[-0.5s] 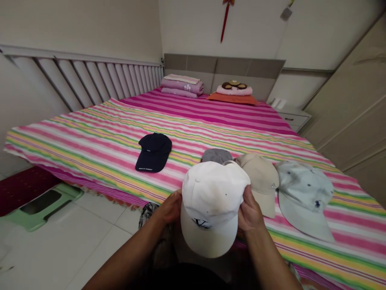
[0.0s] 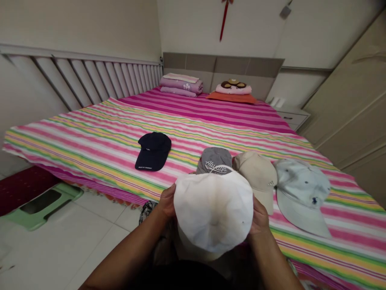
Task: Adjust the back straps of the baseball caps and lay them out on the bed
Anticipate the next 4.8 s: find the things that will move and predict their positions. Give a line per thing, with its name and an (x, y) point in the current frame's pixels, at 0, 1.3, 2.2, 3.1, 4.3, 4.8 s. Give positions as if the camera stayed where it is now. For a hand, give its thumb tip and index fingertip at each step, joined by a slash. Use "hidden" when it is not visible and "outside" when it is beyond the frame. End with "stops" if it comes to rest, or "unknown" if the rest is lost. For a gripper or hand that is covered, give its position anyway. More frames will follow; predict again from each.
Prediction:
white CK baseball cap: (213, 211) (215, 245) (215, 247) (217, 247) (214, 246) (213, 244)
left hand: (179, 185)/(187, 185) (212, 200)/(212, 201) (214, 203)/(217, 204) (216, 205)/(218, 205) (216, 213)/(218, 201) (217, 213)/(221, 201)
right hand: (250, 193)/(240, 186) (254, 204)/(241, 212) (230, 212)/(228, 219) (233, 216)/(229, 224) (228, 210)/(226, 216) (225, 208)/(226, 217)

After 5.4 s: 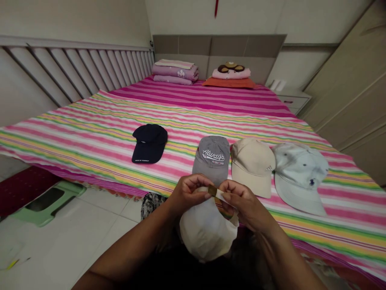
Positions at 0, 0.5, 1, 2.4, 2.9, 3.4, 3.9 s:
left hand: (212, 196)/(212, 188) (212, 192)/(210, 185) (211, 191)/(213, 185) (202, 187)/(201, 188) (208, 201)/(207, 189) (209, 201)/(208, 189) (209, 197)/(206, 189)
right hand: (220, 193)/(222, 199) (219, 190)/(223, 196) (212, 195)/(213, 179) (219, 194)/(221, 201) (216, 194)/(217, 198) (213, 193)/(215, 199) (212, 192)/(214, 197)

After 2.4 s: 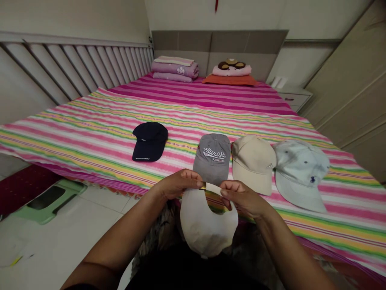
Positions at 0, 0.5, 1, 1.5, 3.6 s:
white CK baseball cap: (208, 223) (215, 228) (215, 229) (216, 228) (205, 192)
left hand: (203, 184)/(202, 185) (209, 198)/(208, 187) (211, 199)/(209, 187) (210, 195)/(208, 187) (174, 165)/(188, 164)
right hand: (220, 192)/(222, 199) (217, 191)/(218, 196) (214, 191)/(217, 196) (214, 189)/(215, 194) (246, 159)/(221, 161)

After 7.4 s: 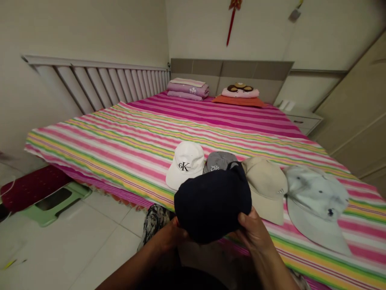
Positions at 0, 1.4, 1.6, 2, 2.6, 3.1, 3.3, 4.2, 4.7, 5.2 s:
navy baseball cap: (213, 205) (239, 252) (239, 262) (246, 275) (245, 281) (243, 270) (242, 270) (244, 272) stops
left hand: (190, 234)/(193, 221) (216, 209)/(218, 204) (222, 213)/(223, 209) (230, 219)/(234, 210) (239, 227)/(239, 212) (227, 202)/(226, 198) (228, 203)/(225, 198) (233, 214)/(231, 203) (234, 215)/(233, 205) (233, 213)/(232, 206)
right hand: (238, 213)/(226, 193) (286, 245)/(279, 241) (300, 238)/(289, 239) (269, 226)/(261, 221) (243, 214)/(243, 221) (247, 212)/(249, 225) (245, 211)/(249, 225) (239, 209)/(240, 217) stops

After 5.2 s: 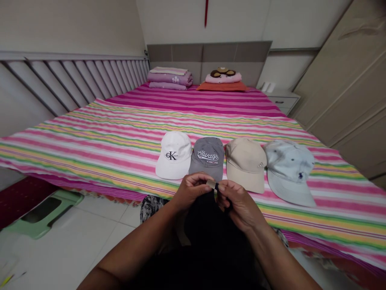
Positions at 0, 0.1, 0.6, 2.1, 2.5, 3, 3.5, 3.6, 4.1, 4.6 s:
left hand: (213, 188)/(213, 182) (213, 187)/(213, 182) (213, 188)/(213, 183) (211, 189)/(213, 182) (211, 188)/(211, 182) (212, 191)/(210, 184) (205, 175)/(207, 186) (208, 179)/(205, 188) (203, 182)/(198, 189) (207, 191)/(202, 195)
right hand: (218, 184)/(219, 191) (217, 184)/(218, 191) (217, 184)/(219, 190) (214, 187)/(217, 192) (216, 187)/(219, 187) (214, 187)/(220, 185) (212, 193)/(213, 189) (212, 193)/(213, 190) (213, 197)/(214, 194) (212, 197)/(212, 194)

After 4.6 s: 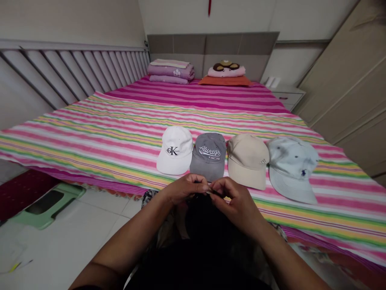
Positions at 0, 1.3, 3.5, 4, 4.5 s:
navy baseball cap: (213, 229) (212, 230) (212, 195) (214, 192) (211, 193)
left hand: (209, 187)/(204, 190) (212, 195)/(216, 196) unknown
right hand: (214, 193)/(214, 189) (213, 198)/(209, 193) (247, 164)/(235, 163) unknown

